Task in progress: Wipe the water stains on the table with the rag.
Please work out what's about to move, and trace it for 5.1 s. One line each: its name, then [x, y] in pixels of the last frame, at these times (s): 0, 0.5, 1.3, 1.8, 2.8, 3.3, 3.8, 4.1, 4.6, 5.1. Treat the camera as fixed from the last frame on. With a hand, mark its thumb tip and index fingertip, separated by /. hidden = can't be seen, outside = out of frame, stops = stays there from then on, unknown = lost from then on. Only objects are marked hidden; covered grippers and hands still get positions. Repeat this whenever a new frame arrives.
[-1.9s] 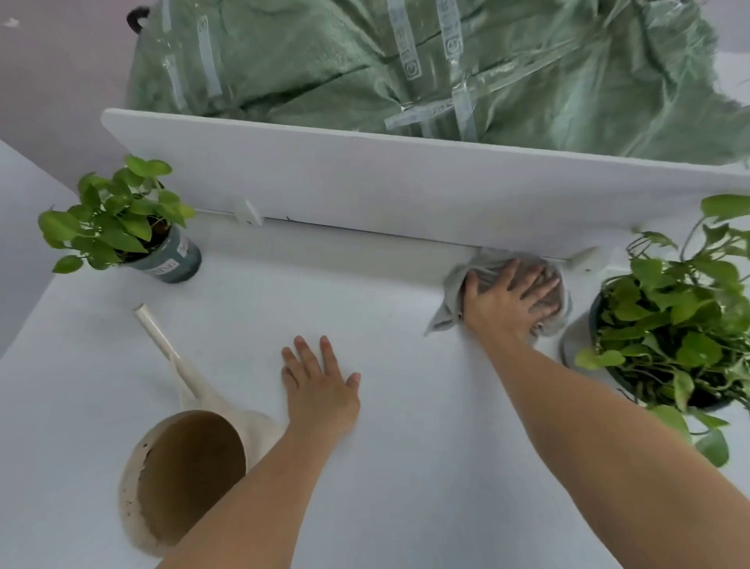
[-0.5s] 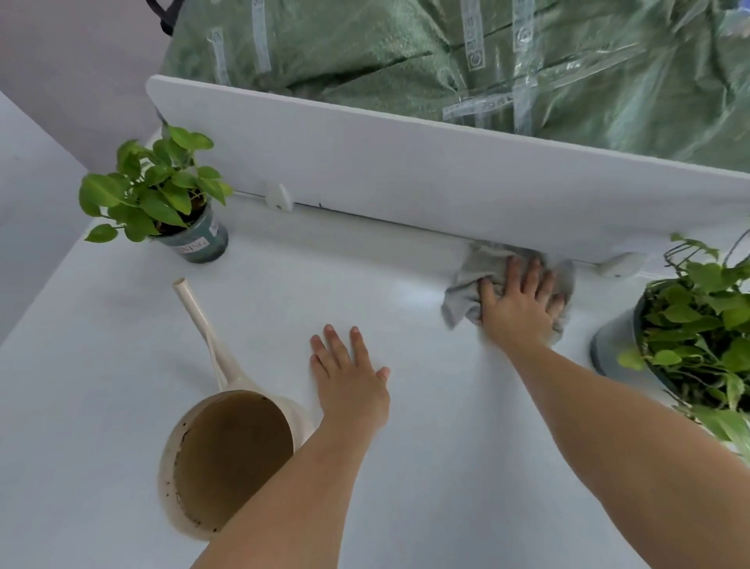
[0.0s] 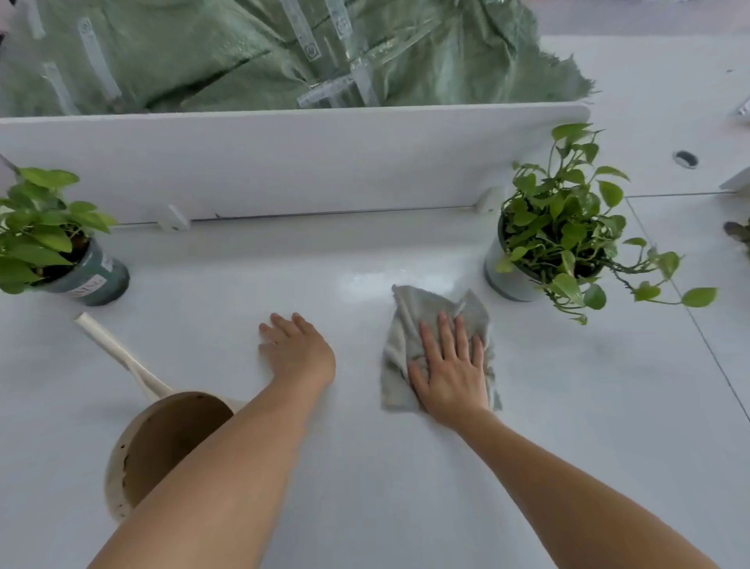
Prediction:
grey rag: [437, 348] [530, 378] [414, 316] [551, 401] [556, 405] [556, 405] [552, 393] [538, 424] [554, 353] [525, 298]
leafy pothos in grey pot: [551, 241] [551, 241] [551, 241] [551, 241] [490, 245] [355, 254] [337, 258] stops
left hand: [319, 343]/[290, 311] [407, 390]/[371, 333] [372, 433]/[321, 346] [392, 394]/[372, 365] [455, 226]/[468, 248] [327, 296]/[341, 294] [372, 379]/[368, 379] [428, 381]/[409, 350] [442, 357]/[406, 346] [443, 354]/[409, 333]
right hand: [412, 358]/[426, 318] [495, 357]/[529, 334] [397, 329]/[392, 288] [545, 407]/[553, 369] [548, 294]/[529, 257] [424, 247]/[400, 241] [526, 350]/[519, 334] [533, 457]/[521, 419] [543, 366]/[529, 326] [507, 309]/[498, 277]

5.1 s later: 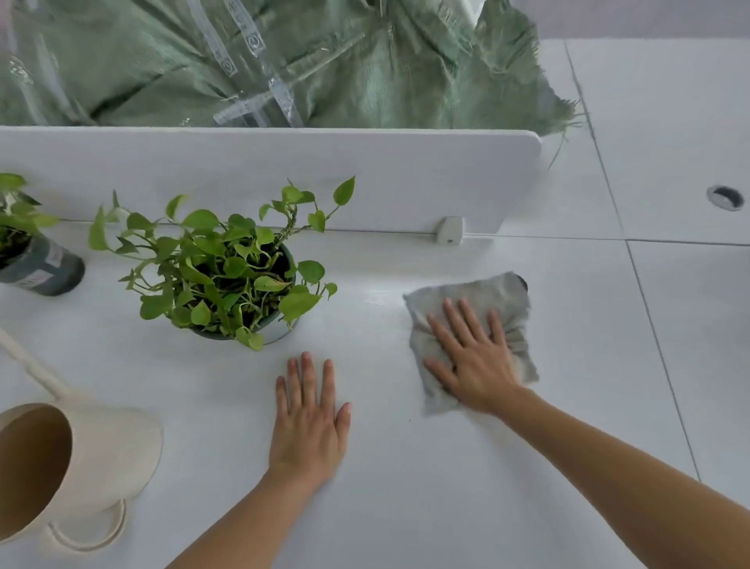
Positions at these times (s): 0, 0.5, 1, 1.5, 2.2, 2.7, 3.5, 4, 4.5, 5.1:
grey rag: [469, 340] [413, 376] [360, 347] [371, 318] [538, 406] [629, 532] [567, 336] [488, 400] [449, 428] [449, 428]
leafy pothos in grey pot: [232, 284] [232, 284] [232, 284] [232, 284] [232, 284] [232, 284] [232, 284] [232, 284] [232, 284] [325, 288]
left hand: [342, 394]/[321, 363] [305, 396]/[278, 372] [256, 405]/[229, 399] [253, 407]/[226, 399] [263, 413]/[235, 379] [430, 401]/[401, 343] [452, 374]/[405, 339] [343, 387]/[347, 395] [134, 318]/[161, 314] [221, 302]/[247, 306]
right hand: [430, 353]/[436, 314] [381, 396]/[378, 353] [321, 381]/[313, 338] [336, 335]/[336, 303] [497, 392]/[522, 353] [563, 518]/[592, 461] [539, 370]/[522, 331] [446, 415]/[448, 382] [268, 333]/[265, 336] [389, 302]/[376, 310]

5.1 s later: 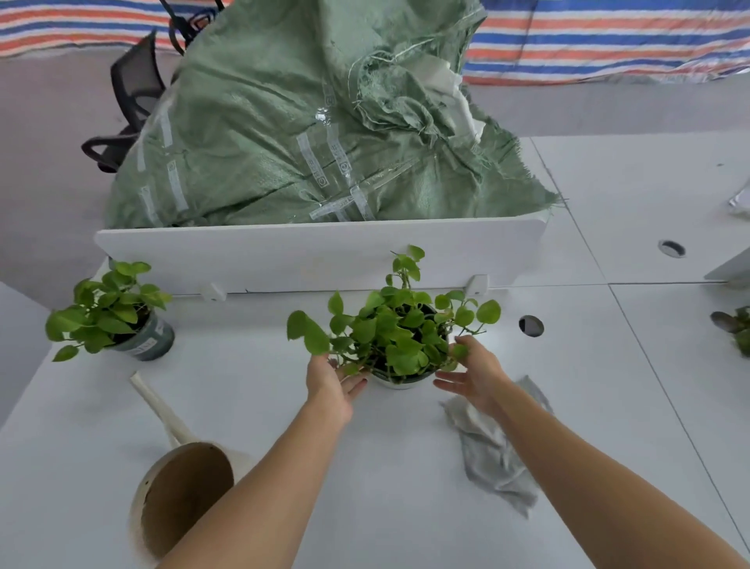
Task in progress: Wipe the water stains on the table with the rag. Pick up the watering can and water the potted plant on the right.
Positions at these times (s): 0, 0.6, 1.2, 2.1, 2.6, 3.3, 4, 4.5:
grey rag: [498, 446] [498, 446] [434, 472] [338, 325] [409, 397] [465, 496] [464, 479] [464, 479]
cream watering can: [185, 495] [185, 495] [185, 495] [185, 495] [185, 495] [185, 495] [220, 482] [231, 488]
leafy pothos in grey pot: [398, 336] [489, 308] stops
left hand: [332, 351]/[347, 353] [466, 349]/[484, 342] [323, 439]/[316, 424] [329, 452]/[309, 426] [327, 450]/[304, 420] [267, 449]/[277, 449] [156, 437]/[173, 452] [173, 429]/[201, 452]
right hand: [454, 343]/[445, 350] [554, 302]/[542, 314] [400, 510]/[395, 467] [298, 325]/[312, 303] [378, 399]/[389, 365] [405, 540]/[402, 495] [211, 535]/[255, 492] [223, 552]/[229, 520]

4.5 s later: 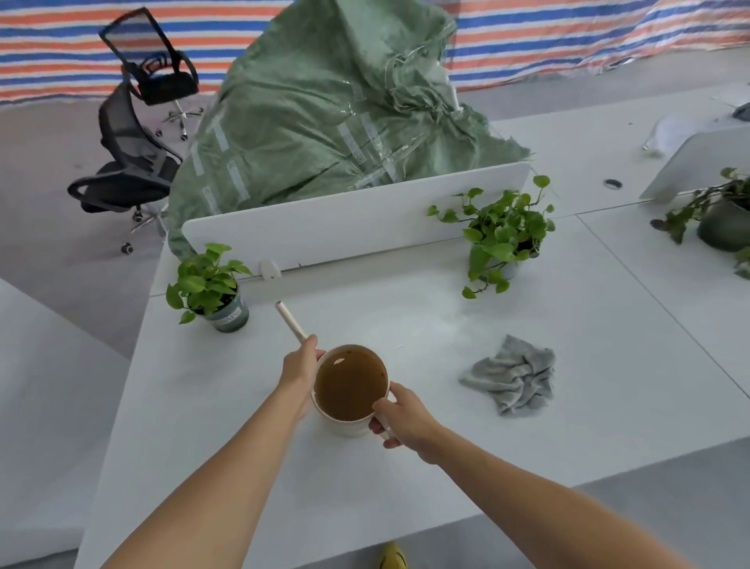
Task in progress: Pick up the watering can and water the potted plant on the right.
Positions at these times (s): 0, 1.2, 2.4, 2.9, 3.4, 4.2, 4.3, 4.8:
cream watering can: [350, 389] outside outside outside outside outside outside outside
left hand: [312, 337]/[330, 357] outside outside outside outside outside outside outside
right hand: [377, 405]/[368, 394] outside outside outside outside outside outside outside

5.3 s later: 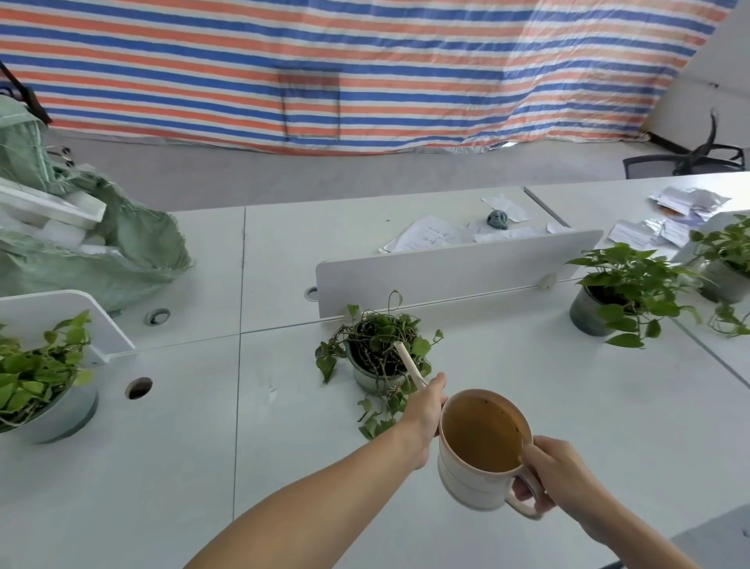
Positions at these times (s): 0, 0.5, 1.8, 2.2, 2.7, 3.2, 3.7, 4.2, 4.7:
cream watering can: [483, 447] [493, 419] [481, 410] [474, 435] [487, 442] [488, 438] [530, 432] [610, 430] [629, 428]
left hand: [442, 376]/[456, 407] [451, 346]/[466, 380] [442, 338]/[454, 371] [435, 362]/[448, 395] [449, 366]/[460, 399] [459, 360]/[468, 396] [504, 361]/[499, 392] [596, 371]/[575, 400] [602, 385]/[607, 400]
right hand: [529, 457]/[520, 476] [537, 429]/[531, 448] [527, 419]/[519, 438] [518, 440]/[512, 463] [532, 451]/[522, 470] [532, 449]/[520, 468] [581, 439]/[571, 458] [658, 434]/[659, 455] [663, 417]/[653, 413]

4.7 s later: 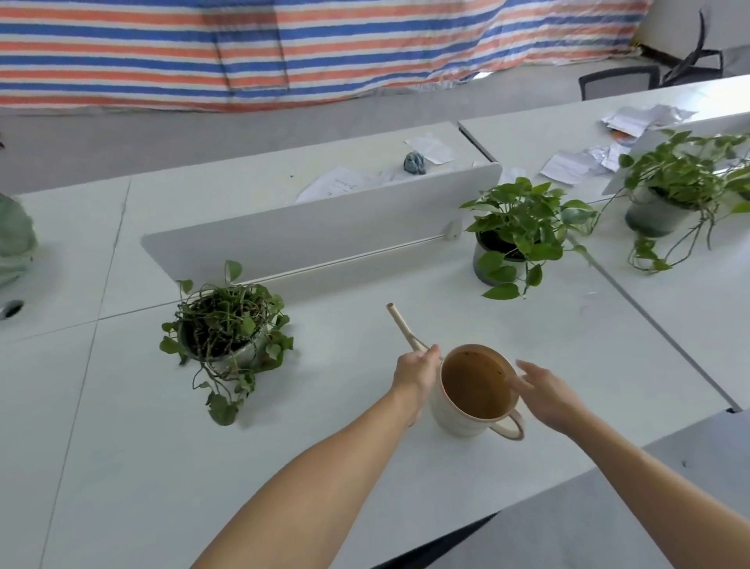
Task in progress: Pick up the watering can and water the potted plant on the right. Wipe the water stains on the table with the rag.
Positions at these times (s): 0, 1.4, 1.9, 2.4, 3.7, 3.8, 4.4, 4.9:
cream watering can: [473, 389] [416, 387] [416, 387] [416, 387] hidden hidden hidden hidden
sparse straggly potted plant: [226, 328] [259, 309] [323, 269] stops
left hand: [436, 346]/[444, 362] [168, 426]/[178, 373] [186, 437]/[198, 374] [85, 418]/[97, 410] outside outside outside outside
right hand: [507, 375]/[508, 370] [219, 380]/[217, 346] [297, 342]/[295, 309] [207, 383]/[210, 391] outside outside/[1, 510] outside/[1, 508] [33, 463]/[58, 432]

